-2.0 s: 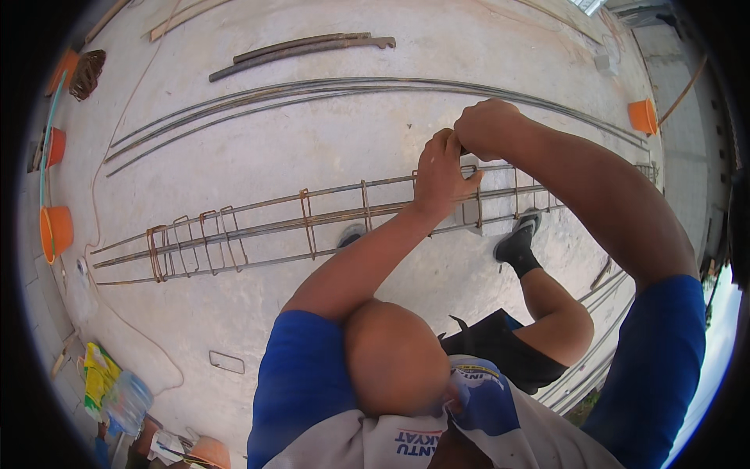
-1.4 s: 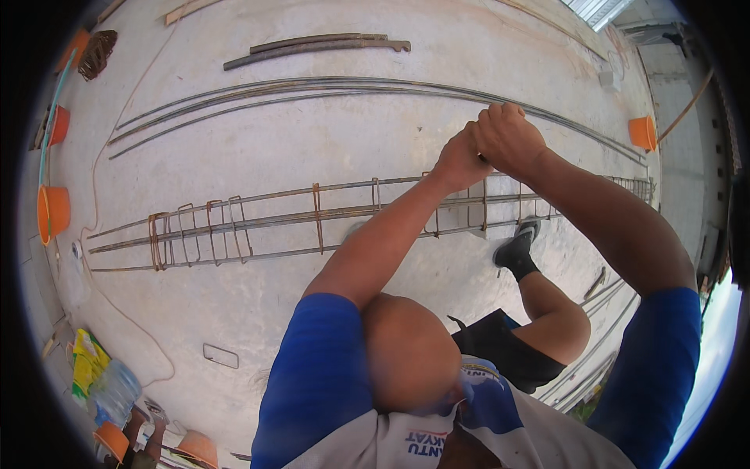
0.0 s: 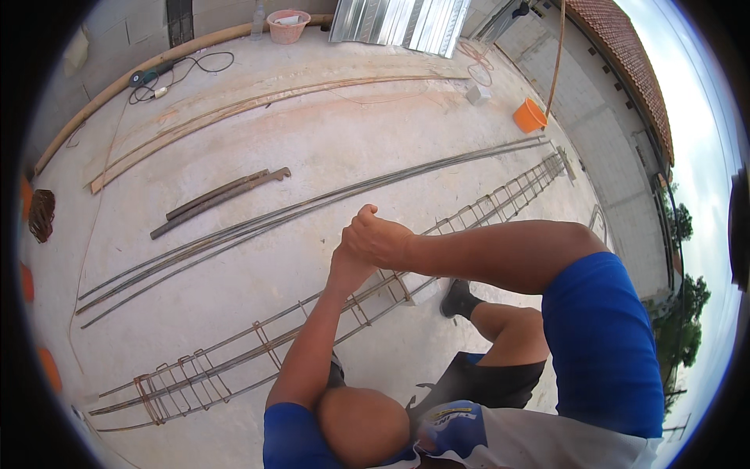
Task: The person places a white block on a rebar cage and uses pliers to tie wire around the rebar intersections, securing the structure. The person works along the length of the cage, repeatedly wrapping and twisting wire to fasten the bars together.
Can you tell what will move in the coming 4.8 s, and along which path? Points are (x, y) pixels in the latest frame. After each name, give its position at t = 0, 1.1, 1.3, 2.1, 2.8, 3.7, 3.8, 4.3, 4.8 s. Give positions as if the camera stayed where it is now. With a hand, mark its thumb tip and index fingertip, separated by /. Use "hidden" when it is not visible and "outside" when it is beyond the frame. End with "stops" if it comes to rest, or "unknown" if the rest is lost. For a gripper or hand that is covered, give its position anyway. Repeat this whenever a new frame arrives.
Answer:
tying pliers with black and orange handles: hidden (381, 288) (372, 290) (389, 278) (398, 288) stops
short piece of thin tie wire: hidden hidden hidden (270, 312) (372, 380) (370, 418) (364, 432) (343, 358) (289, 328)
left hand: (376, 253)/(363, 232) (362, 293)/(364, 286) (340, 292)/(340, 291) (264, 332)/(263, 322) (352, 379)/(337, 370) (344, 450)/(331, 442) (338, 458)/(326, 450) (232, 463)/(225, 447) (365, 430)/(369, 432)
right hand: (369, 246)/(355, 233) (413, 279)/(394, 278) (408, 288)/(377, 287) (392, 293)/(391, 266) (410, 379)/(399, 376) (415, 393)/(401, 382) (413, 406)/(401, 396) (411, 369)/(399, 353) (325, 340)/(325, 337)

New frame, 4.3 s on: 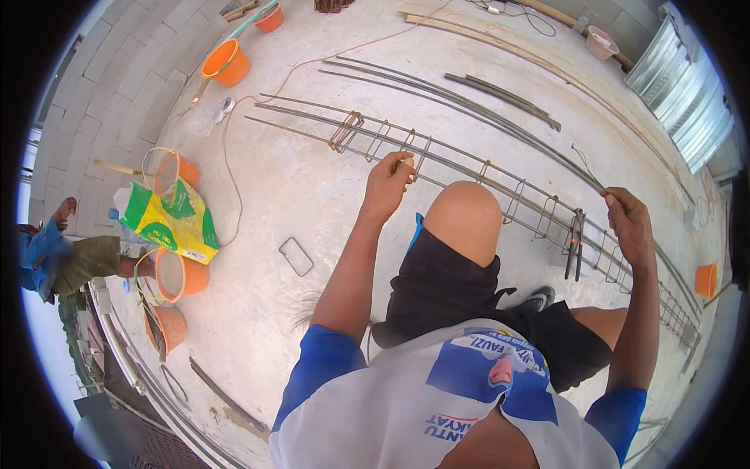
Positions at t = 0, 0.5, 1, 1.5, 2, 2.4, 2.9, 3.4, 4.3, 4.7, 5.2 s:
short piece of thin tie wire: (586, 165) (540, 164) (508, 153) (534, 174) (509, 264) (509, 240) (505, 224) stops
left hand: (416, 172)/(416, 168) (447, 310)/(440, 318) (471, 330)/(462, 339) (393, 288)/(384, 292) (473, 96)/(466, 98) (511, 203)/(509, 202) (513, 213)/(512, 207) (516, 211)/(509, 212) (513, 216)/(510, 216) (506, 222)/(506, 221) (502, 226)/(506, 223)
right hand: (609, 198)/(602, 199) (554, 186)/(550, 189) (528, 153)/(525, 156) (546, 194)/(541, 193) (514, 282)/(509, 280) (502, 256)/(501, 247) (503, 234)/(500, 230) (501, 233)/(498, 231) stops

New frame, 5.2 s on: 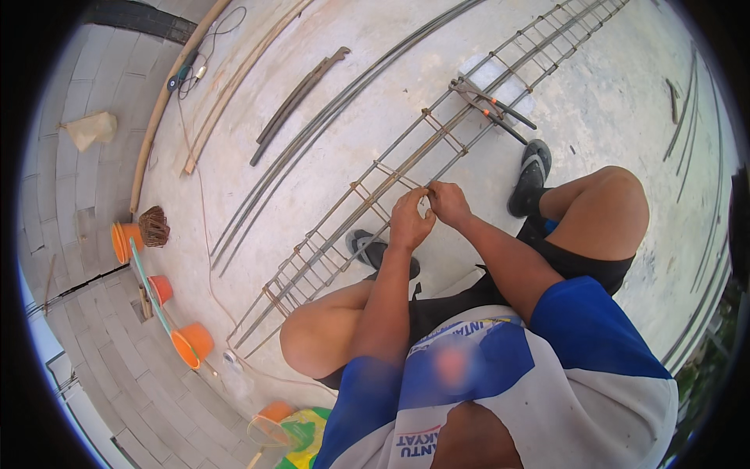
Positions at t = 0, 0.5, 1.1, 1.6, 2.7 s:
left hand: (428, 202)/(427, 193) (422, 205)/(416, 196) (420, 196)/(413, 185) (412, 189)/(408, 189) (414, 181)/(423, 192)

